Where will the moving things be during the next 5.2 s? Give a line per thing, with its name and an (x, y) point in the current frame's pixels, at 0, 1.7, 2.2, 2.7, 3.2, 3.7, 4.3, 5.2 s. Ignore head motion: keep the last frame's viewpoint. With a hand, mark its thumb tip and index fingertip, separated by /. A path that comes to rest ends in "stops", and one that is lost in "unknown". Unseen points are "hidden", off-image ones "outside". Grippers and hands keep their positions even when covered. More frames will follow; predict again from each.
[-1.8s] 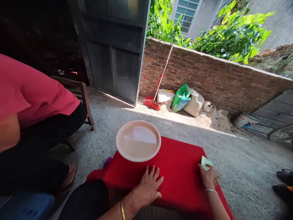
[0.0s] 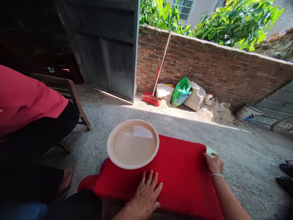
light green scrub brush: (211, 153) (180, 164) (172, 180) (155, 205) (179, 210) (203, 163) (159, 186) (216, 167)
left hand: (160, 207)/(162, 184) (134, 164)/(138, 163) (140, 165)/(145, 165) (151, 174)/(154, 175) (152, 174)/(154, 175) (146, 169)/(150, 168) (148, 170)/(151, 172) (149, 199)/(150, 185)
right hand: (204, 151)/(210, 152) (173, 170)/(176, 165) (169, 191)/(170, 182) outside/(152, 209) outside/(177, 217) (194, 163)/(200, 163) (159, 200)/(157, 187) (209, 167)/(212, 167)

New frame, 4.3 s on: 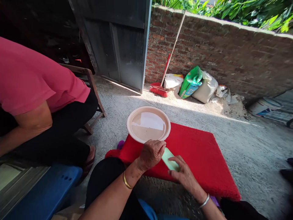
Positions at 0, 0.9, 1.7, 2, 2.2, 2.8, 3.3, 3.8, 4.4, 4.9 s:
light green scrub brush: (170, 159) (221, 151) (192, 139) (189, 137) (187, 135) (172, 130) (168, 153) (223, 167) (224, 165) (232, 182)
left hand: (164, 145)/(166, 147) (161, 169)/(161, 160) (159, 169)/(161, 159) (160, 170)/(162, 159) (161, 170)/(162, 159) (163, 169)/(162, 161) (170, 178)/(168, 175) (160, 165)/(160, 163) stops
right hand: (170, 169)/(168, 160) (214, 150)/(217, 151) (192, 144)/(194, 141) unknown

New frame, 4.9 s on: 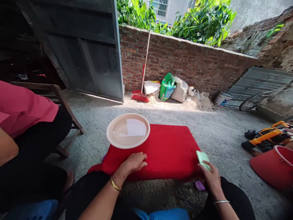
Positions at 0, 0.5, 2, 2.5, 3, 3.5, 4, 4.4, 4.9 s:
light green scrub brush: (204, 161) (203, 170) (192, 176) (183, 176) (170, 179) (159, 189) (153, 183) (146, 191) (136, 194)
left hand: (145, 164)/(145, 163) (145, 164)/(145, 162) (145, 164)/(146, 162) (145, 164)/(146, 162) (145, 166)/(145, 163) (141, 165)/(141, 161) (138, 161)/(137, 156) (136, 160)/(135, 157) (132, 159)/(131, 155)
right hand: (200, 162)/(201, 162) (200, 173)/(201, 171) (184, 178)/(194, 175) (177, 181)/(186, 174) (168, 188)/(172, 175) (165, 192)/(162, 177) (157, 190)/(154, 173) (154, 194)/(147, 181) (143, 200)/(137, 183)

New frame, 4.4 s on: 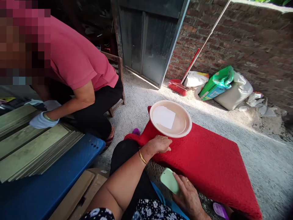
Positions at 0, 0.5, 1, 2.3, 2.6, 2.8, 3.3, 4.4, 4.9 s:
light green scrub brush: (170, 181) (161, 177) (163, 171) (204, 166) (241, 188) (194, 174) (238, 177) (237, 182) (190, 180)
left hand: (171, 150)/(169, 146) (167, 146)/(165, 142) (166, 146)/(165, 142) (170, 152)/(170, 146) (172, 160)/(174, 143) stops
right hand: (176, 188)/(173, 173) (166, 186)/(164, 169) (166, 180)/(164, 165) (205, 176)/(205, 166) (234, 188)/(236, 188) (198, 185)/(198, 173) (221, 177)/(224, 174) (223, 183)/(223, 177) (194, 191)/(193, 178)

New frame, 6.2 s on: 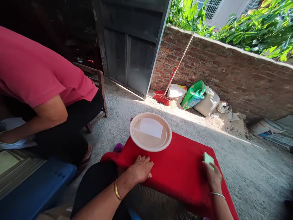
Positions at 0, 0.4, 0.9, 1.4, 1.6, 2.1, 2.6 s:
light green scrub brush: (209, 161) (175, 154) (194, 142) (213, 151) (212, 154) (165, 158) (175, 161)
left hand: (150, 175)/(152, 167) (149, 175)/(152, 165) (148, 175)/(152, 166) (147, 175)/(151, 165) (148, 176)/(151, 165) (150, 174)/(152, 166) (158, 168)/(158, 167)
right hand: (203, 159)/(207, 161) (174, 159)/(175, 154) (189, 144)/(193, 145) (207, 149)/(211, 151) (207, 153)/(212, 157) (163, 166)/(164, 158) (171, 167)/(173, 162)

